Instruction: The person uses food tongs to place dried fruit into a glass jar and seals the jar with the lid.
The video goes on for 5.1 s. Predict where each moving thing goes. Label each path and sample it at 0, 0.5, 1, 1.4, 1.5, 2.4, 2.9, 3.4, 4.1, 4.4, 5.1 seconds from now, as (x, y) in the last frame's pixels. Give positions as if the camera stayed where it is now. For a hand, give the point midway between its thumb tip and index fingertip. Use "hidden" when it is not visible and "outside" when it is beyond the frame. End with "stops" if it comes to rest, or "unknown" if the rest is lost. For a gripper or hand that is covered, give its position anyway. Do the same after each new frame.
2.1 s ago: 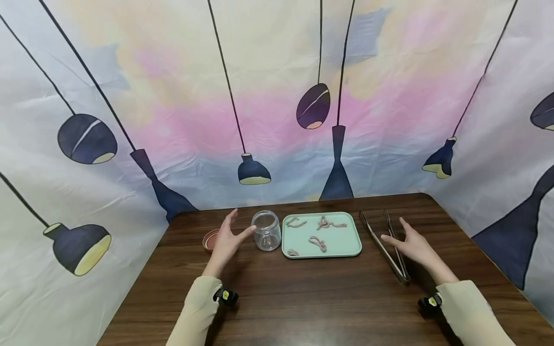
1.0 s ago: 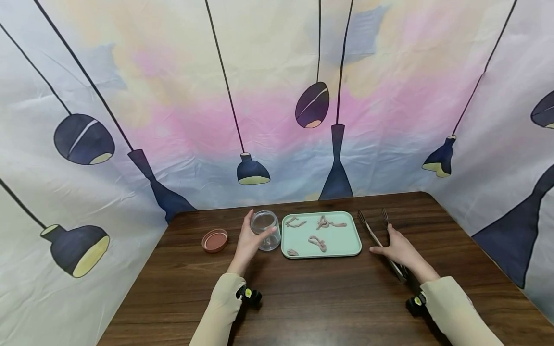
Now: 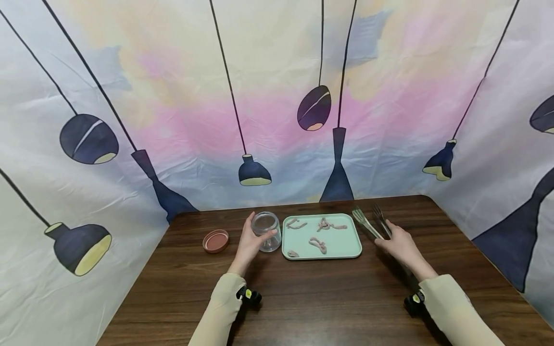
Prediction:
metal food tongs: (379, 234) (375, 228) (363, 223) (346, 225) (339, 226) (314, 235) (312, 237) (313, 239) (313, 241) (312, 238) (305, 223)
curved pink dried fruit strip: (298, 227) (298, 227) (298, 227) (298, 227) (298, 227) (298, 227) (298, 227) (296, 229) (294, 228) (294, 225) (282, 211)
right hand: (376, 230) (371, 227) (360, 225) (342, 227) (334, 228) (313, 236) (312, 242) (311, 245) (310, 246) (310, 244) (302, 230)

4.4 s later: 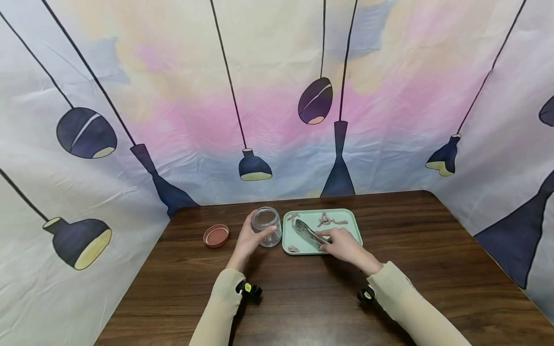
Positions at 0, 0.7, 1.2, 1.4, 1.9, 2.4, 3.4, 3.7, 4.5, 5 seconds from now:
metal food tongs: (313, 234) (305, 219) (292, 218) (290, 219) (289, 218) (286, 216) (286, 215) (287, 215) (300, 204) (311, 197)
curved pink dried fruit strip: (294, 221) (282, 207) (266, 205) (263, 206) (263, 206) (261, 208) (263, 213) hidden hidden hidden
right hand: (310, 240) (302, 226) (289, 223) (288, 225) (285, 223) (282, 221) (281, 221) (283, 221) (298, 210) (309, 202)

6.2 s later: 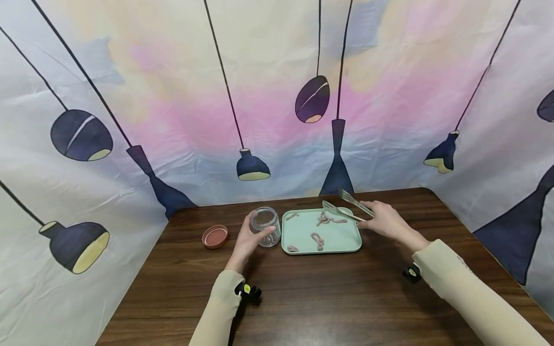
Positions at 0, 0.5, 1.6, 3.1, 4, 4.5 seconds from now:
metal food tongs: (351, 209) (353, 220) (353, 225) (357, 228) (360, 207) (336, 197)
wavy pink dried fruit strip: (340, 221) (340, 221) (340, 221) (340, 223) (342, 200) (318, 191)
right hand: (352, 213) (354, 225) (354, 232) (358, 232) (360, 212) (335, 202)

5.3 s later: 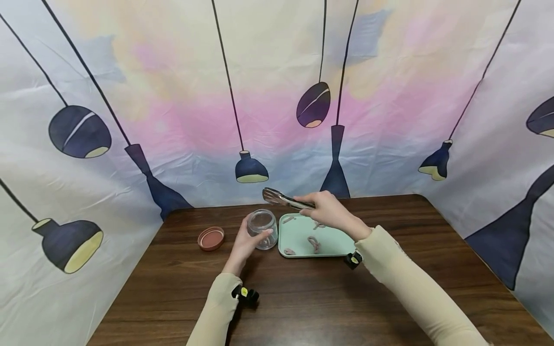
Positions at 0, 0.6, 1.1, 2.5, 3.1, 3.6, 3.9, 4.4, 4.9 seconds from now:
metal food tongs: (289, 201) (282, 215) (280, 217) (276, 220) (272, 221) (277, 215) (282, 209) (291, 205) (299, 210)
wavy pink dried fruit strip: (271, 196) (263, 211) (261, 214) (257, 217) hidden hidden hidden hidden hidden
right hand: (289, 206) (278, 219) (278, 221) (273, 224) (272, 223) (273, 218) (278, 212) (290, 210) (297, 215)

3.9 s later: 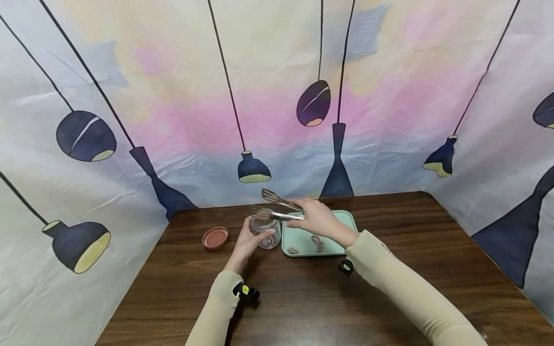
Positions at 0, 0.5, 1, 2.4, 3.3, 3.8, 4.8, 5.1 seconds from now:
metal food tongs: (283, 209) (293, 204) (301, 209) (305, 221) (306, 223) (307, 223) (314, 192) (311, 193)
short pink dried fruit strip: (291, 219) (291, 219) (291, 219) (291, 219) (290, 218) (290, 217) (294, 181) (290, 182)
right hand: (279, 212) (292, 209) (300, 214) (304, 225) (305, 227) (307, 226) (310, 198) (306, 199)

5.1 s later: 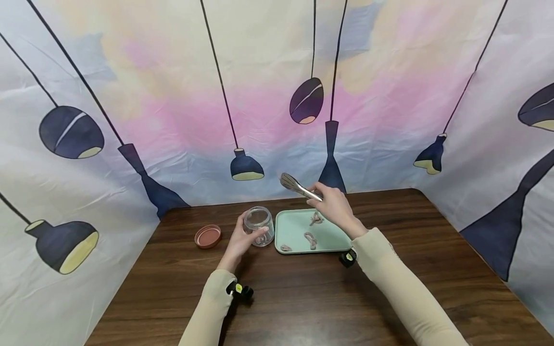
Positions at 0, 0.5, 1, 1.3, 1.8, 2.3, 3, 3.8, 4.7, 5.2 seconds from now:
metal food tongs: (304, 190) (288, 194) (280, 201) (283, 206) (283, 212) (283, 213) (286, 212) (287, 211) (320, 207) (332, 210)
short pink dried fruit strip: (283, 180) (262, 180) (252, 188) (255, 194) (259, 203) (259, 205) (262, 208) hidden hidden hidden
right hand: (299, 197) (286, 202) (280, 209) (281, 214) (281, 218) (282, 219) (282, 218) (285, 217) (318, 213) (331, 216)

